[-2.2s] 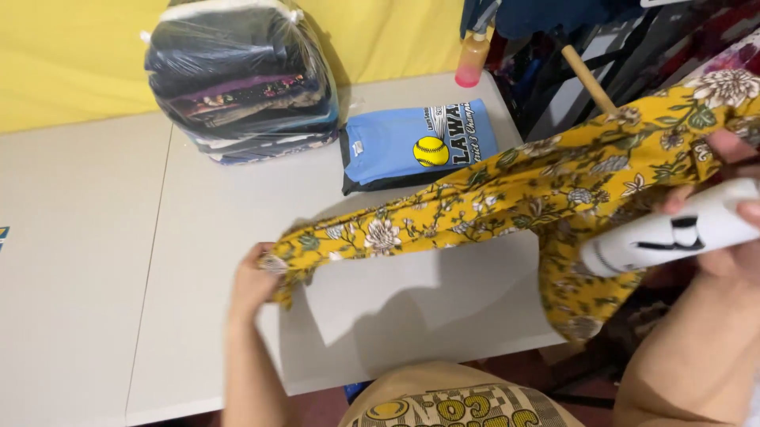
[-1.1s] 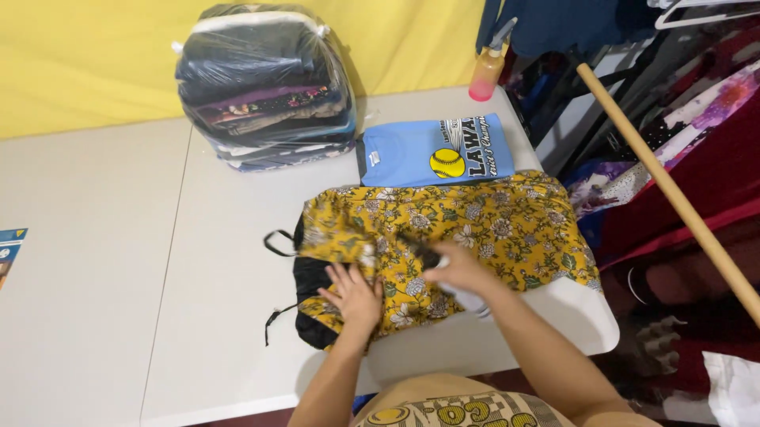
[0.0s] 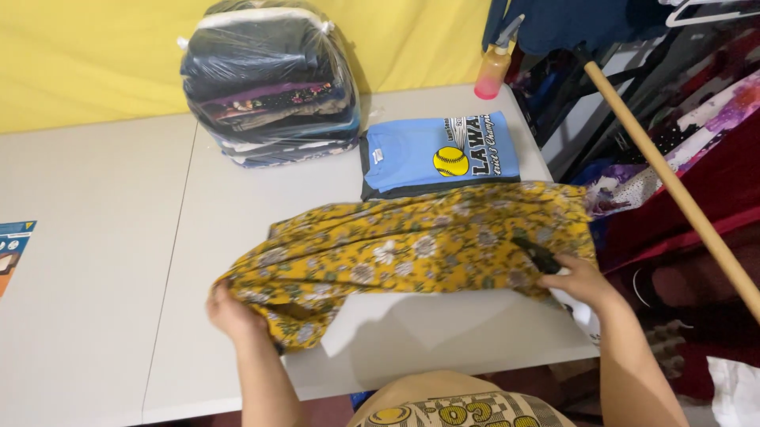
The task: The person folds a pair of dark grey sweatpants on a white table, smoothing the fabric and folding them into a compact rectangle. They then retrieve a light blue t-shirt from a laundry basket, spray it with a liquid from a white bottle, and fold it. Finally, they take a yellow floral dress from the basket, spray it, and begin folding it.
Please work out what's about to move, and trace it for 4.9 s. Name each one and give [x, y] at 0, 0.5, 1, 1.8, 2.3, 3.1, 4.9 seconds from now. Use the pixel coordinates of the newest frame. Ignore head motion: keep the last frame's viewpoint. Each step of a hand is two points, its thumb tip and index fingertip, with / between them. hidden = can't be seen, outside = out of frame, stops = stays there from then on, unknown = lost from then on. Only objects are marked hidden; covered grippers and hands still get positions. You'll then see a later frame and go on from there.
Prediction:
yellow floral dress: [410, 247] [410, 257] [423, 259] [421, 254] [393, 266] [421, 282] [415, 216]
white spray bottle with black nozzle: [568, 291] [581, 200] [559, 144] [551, 140] [547, 148] stops
left hand: [227, 276]/[222, 282] [301, 269]/[289, 262] [363, 290]/[352, 284] [337, 261]/[342, 278] [223, 291]/[211, 299] [248, 246]/[253, 248] [183, 265]/[186, 264]
right hand: [538, 281]/[556, 260] [584, 173]/[616, 163] [567, 130]/[605, 121] [534, 163]/[580, 154] [534, 252]/[544, 237] [604, 228]/[608, 225] [688, 221]/[682, 225]

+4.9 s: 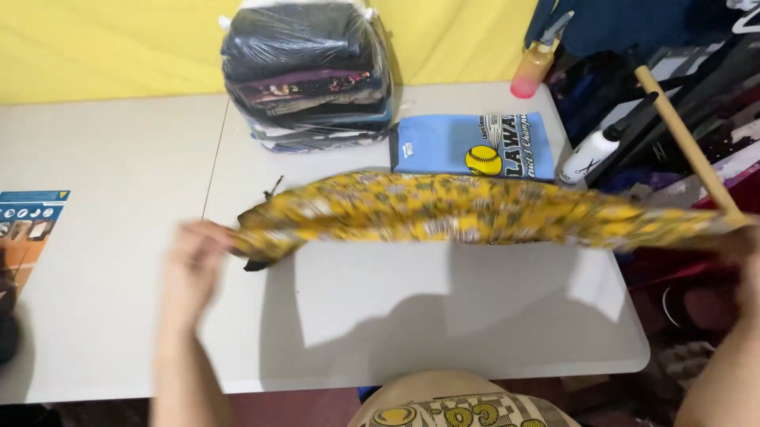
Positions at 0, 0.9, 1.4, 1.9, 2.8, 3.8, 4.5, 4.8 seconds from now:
yellow floral dress: [451, 213] [453, 235] [463, 237] [485, 243] [478, 255] [478, 255] [473, 257] [466, 254]
left hand: [226, 244]/[229, 243] [356, 277]/[358, 264] [341, 273]/[330, 273] [395, 252]/[405, 250] [390, 246]/[374, 244] [405, 321]/[399, 310] [391, 272]/[373, 271] [351, 223]/[319, 235]
right hand: [730, 238]/[724, 242] [448, 266]/[443, 259] [397, 295]/[405, 288] [407, 321]/[381, 289] [530, 208]/[522, 184] [559, 215]/[545, 192] [557, 258]/[544, 243] [509, 248]/[558, 185]

